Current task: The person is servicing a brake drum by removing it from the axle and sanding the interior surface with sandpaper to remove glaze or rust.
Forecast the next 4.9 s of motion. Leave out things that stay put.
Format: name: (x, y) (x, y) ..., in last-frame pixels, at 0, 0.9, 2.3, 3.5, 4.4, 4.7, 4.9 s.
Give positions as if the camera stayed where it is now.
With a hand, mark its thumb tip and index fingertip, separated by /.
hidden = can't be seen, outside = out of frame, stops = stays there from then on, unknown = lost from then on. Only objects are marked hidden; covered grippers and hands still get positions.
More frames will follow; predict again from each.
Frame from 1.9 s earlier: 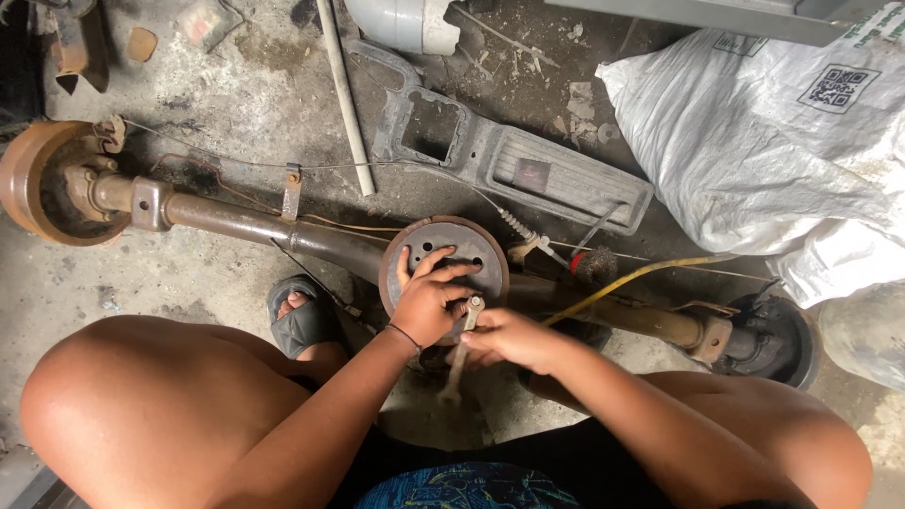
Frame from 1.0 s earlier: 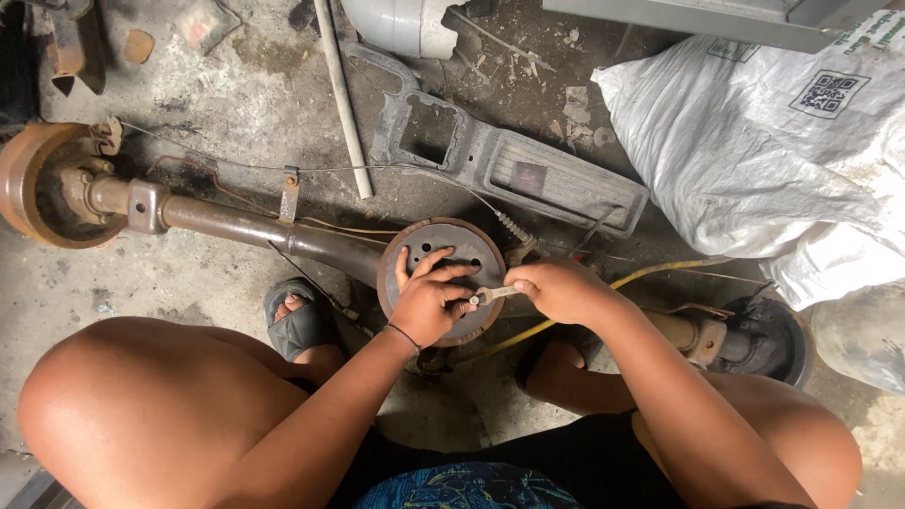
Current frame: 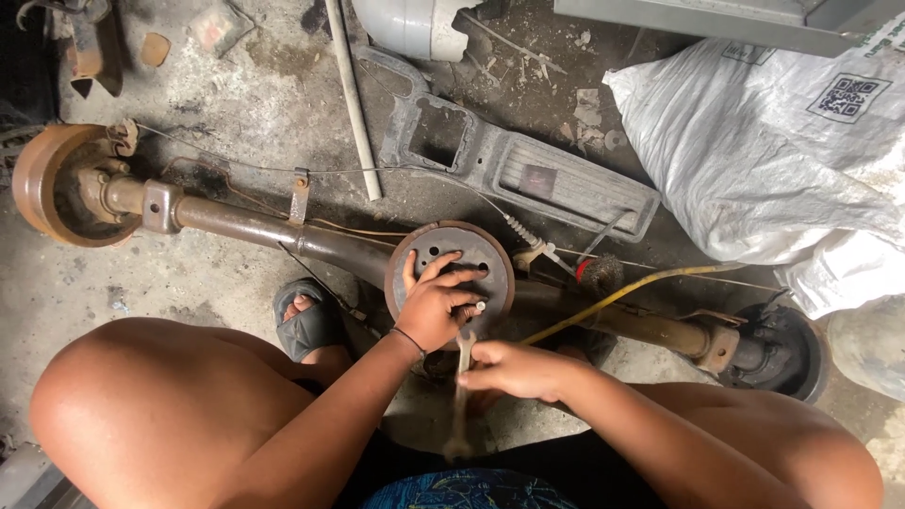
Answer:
combination wrench: (461, 393) (515, 301) (514, 301) (512, 306) (527, 193) (537, 200) (537, 200)
right hand: (453, 382)/(462, 364) (521, 297)/(505, 297) (520, 298)/(510, 307) (494, 298)/(490, 294) (549, 196)/(546, 184) (550, 187)/(543, 224) (523, 245)/(531, 258)

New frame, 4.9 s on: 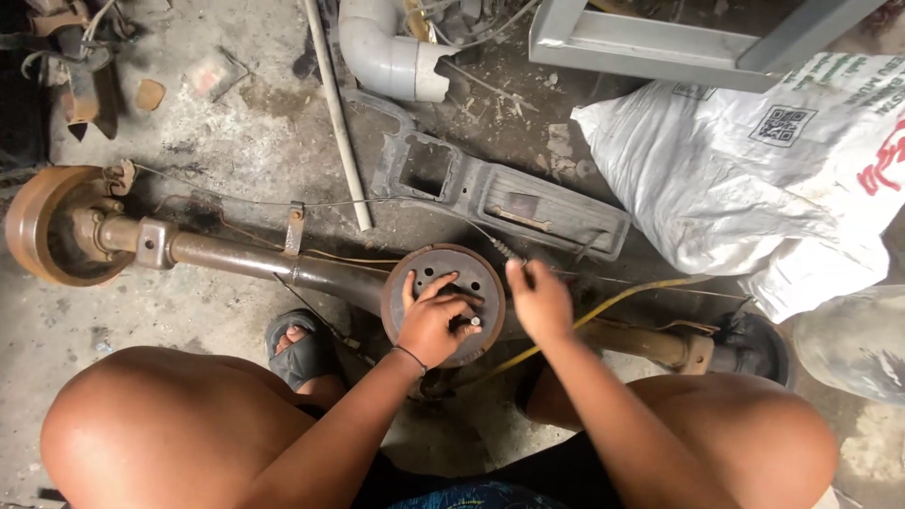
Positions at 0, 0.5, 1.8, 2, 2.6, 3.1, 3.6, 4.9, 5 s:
rusty brake drum: (444, 303) (448, 303) (459, 306) (450, 309) (427, 307) (466, 299) stops
small silver bolt: (474, 322) (416, 362) (416, 362) (416, 362) hidden hidden (435, 335) (434, 317) (436, 320)
left hand: (484, 329)/(468, 320) (406, 273)/(375, 253) (409, 239)/(432, 234) (404, 237)/(417, 230) (395, 296)/(410, 321) (432, 297)/(431, 300) (432, 310)/(425, 336) (431, 321)/(415, 339) (433, 320)/(415, 341)
right hand: (512, 263)/(520, 276) (491, 280)/(494, 282) (463, 329)/(474, 308) (464, 332)/(463, 313) (437, 335)/(436, 311) (484, 296)/(482, 273) (505, 294)/(499, 272) (491, 321)/(502, 306) (491, 329)/(502, 314)

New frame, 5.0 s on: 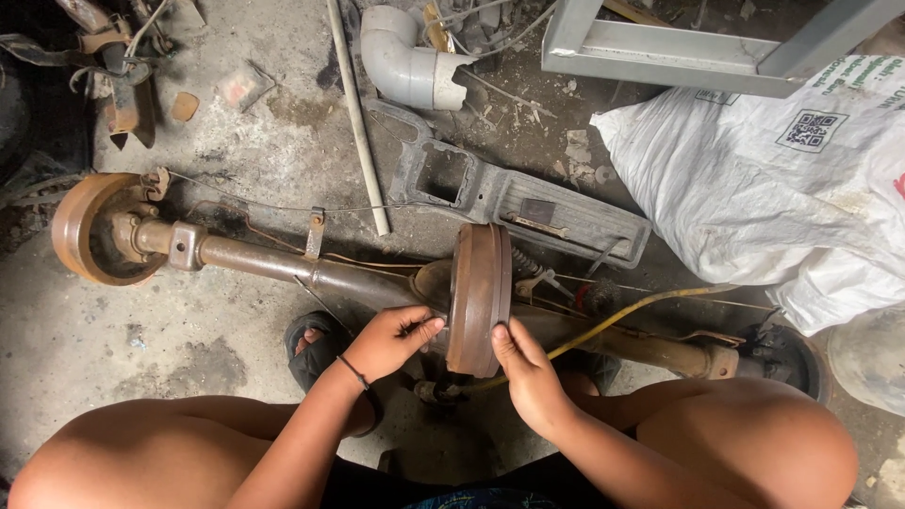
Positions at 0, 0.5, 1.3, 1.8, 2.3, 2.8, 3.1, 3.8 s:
small silver bolt: (443, 321) (441, 328) (437, 329) (439, 325) (439, 329) (440, 332) (437, 339) hidden
right hand: (499, 332)/(512, 318) (502, 330)/(483, 311) (498, 330)/(482, 313) (497, 332)/(502, 309) (486, 333)/(480, 317) (491, 337)/(500, 322) (469, 355)/(469, 314) (475, 333)/(488, 311)

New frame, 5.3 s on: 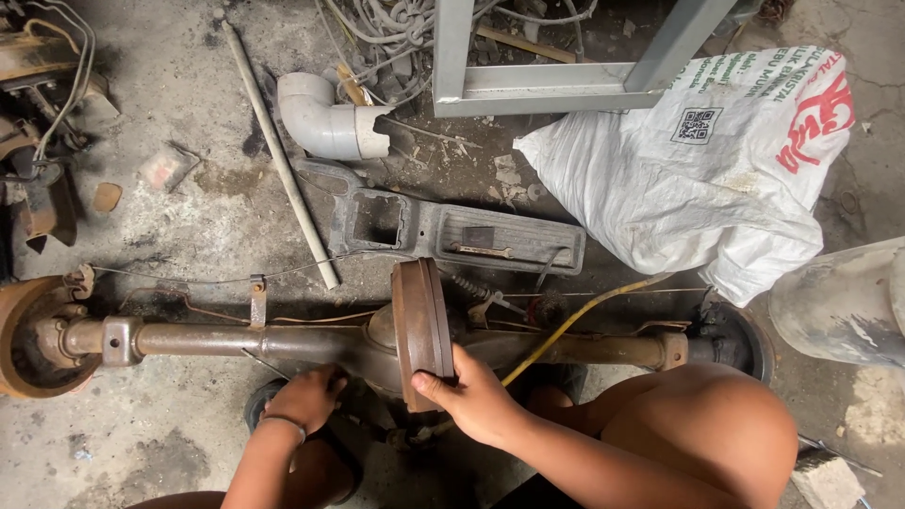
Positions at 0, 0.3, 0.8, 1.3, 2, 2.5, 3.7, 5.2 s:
rusty brake drum: (421, 334) (411, 339) (380, 366) (368, 371) (408, 366) (413, 374) (413, 348) (413, 350)
left hand: (343, 380)/(339, 381) (363, 353)/(367, 347) (343, 361)/(342, 333) (314, 352)/(319, 340) (309, 325)/(362, 325) (313, 337)/(357, 335) (365, 336)/(369, 329) (382, 356)/(350, 293)
right hand: (412, 377)/(420, 348) (401, 405)/(404, 381) (355, 451)/(375, 424) (415, 363)/(429, 351) (462, 338)/(474, 298) (497, 333)/(468, 303) (460, 306)/(455, 309) (467, 271)/(477, 266)

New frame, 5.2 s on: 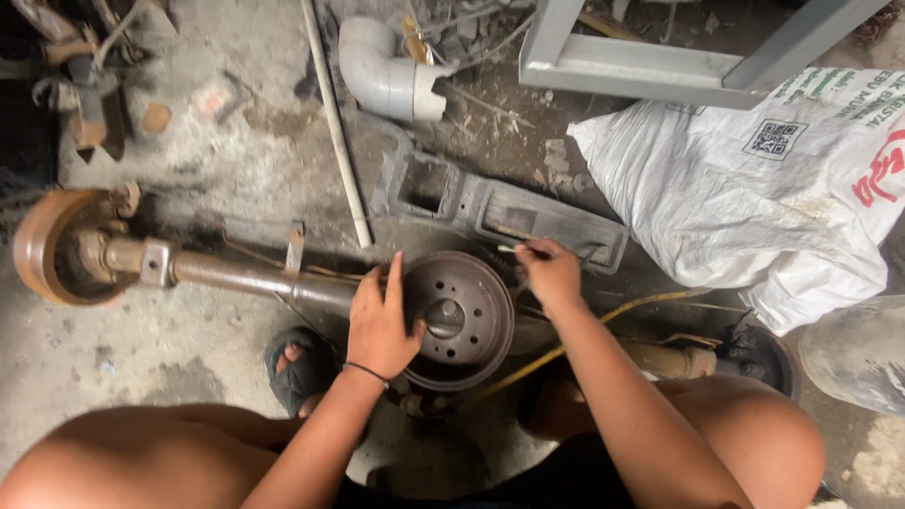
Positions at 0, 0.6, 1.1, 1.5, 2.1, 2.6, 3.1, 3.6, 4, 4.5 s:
rusty brake drum: (450, 320) (450, 318) (450, 318) (441, 318) (419, 317) (419, 317) (419, 317) (419, 317) (449, 314) (445, 320)
small silver bolt: (506, 249) (504, 225) stops
folded gray sandpaper: (519, 221) (523, 219) (520, 216) (542, 209) (457, 277) (478, 280) (495, 283) (494, 283) (539, 268) (547, 269)
left hand: (417, 320)/(397, 253) (414, 311)/(397, 263) (413, 308)/(393, 264) (411, 324)/(389, 264) (458, 314)/(450, 274) (505, 365)/(494, 308) (511, 350)/(493, 282) (520, 350)/(491, 273) (494, 358)/(468, 326) (472, 371)/(480, 358)
right hand: (512, 250)/(522, 247) (533, 224)/(545, 213) (528, 221)/(534, 223) (539, 209)/(545, 200) (447, 286)/(446, 283) (481, 297)/(482, 302) (493, 296)/(482, 294) (500, 290)/(498, 281) (551, 277)/(557, 275) (560, 275)/(569, 276)

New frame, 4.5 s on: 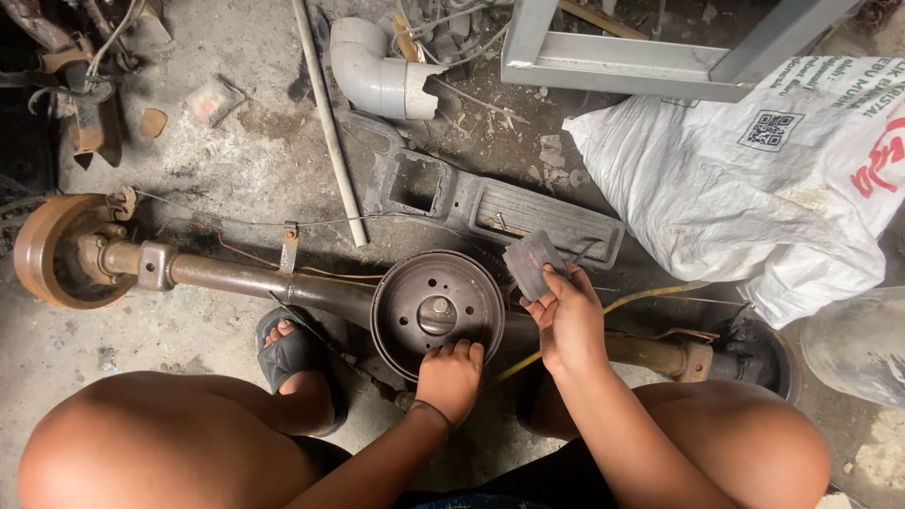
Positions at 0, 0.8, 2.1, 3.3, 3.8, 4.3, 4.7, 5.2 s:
rusty brake drum: (437, 317) (417, 303) (465, 314) (424, 304) stops
folded gray sandpaper: (534, 264) (568, 276) (541, 294) (505, 297) (505, 303) (516, 306) (505, 291) (504, 289)
left hand: (464, 368)/(472, 355) (414, 294)/(382, 333) (461, 310)/(442, 331) (406, 288)/(383, 318) (406, 288)/(392, 315) (405, 287)/(389, 315) (405, 290)/(401, 313) (423, 298)/(406, 295)
right hand: (547, 270)/(557, 271) (583, 283)/(595, 271) (556, 291)/(553, 279) (545, 280)/(474, 265) (498, 312)/(483, 286) (507, 313)/(514, 280) (511, 299)/(520, 276) (505, 285)/(491, 271)

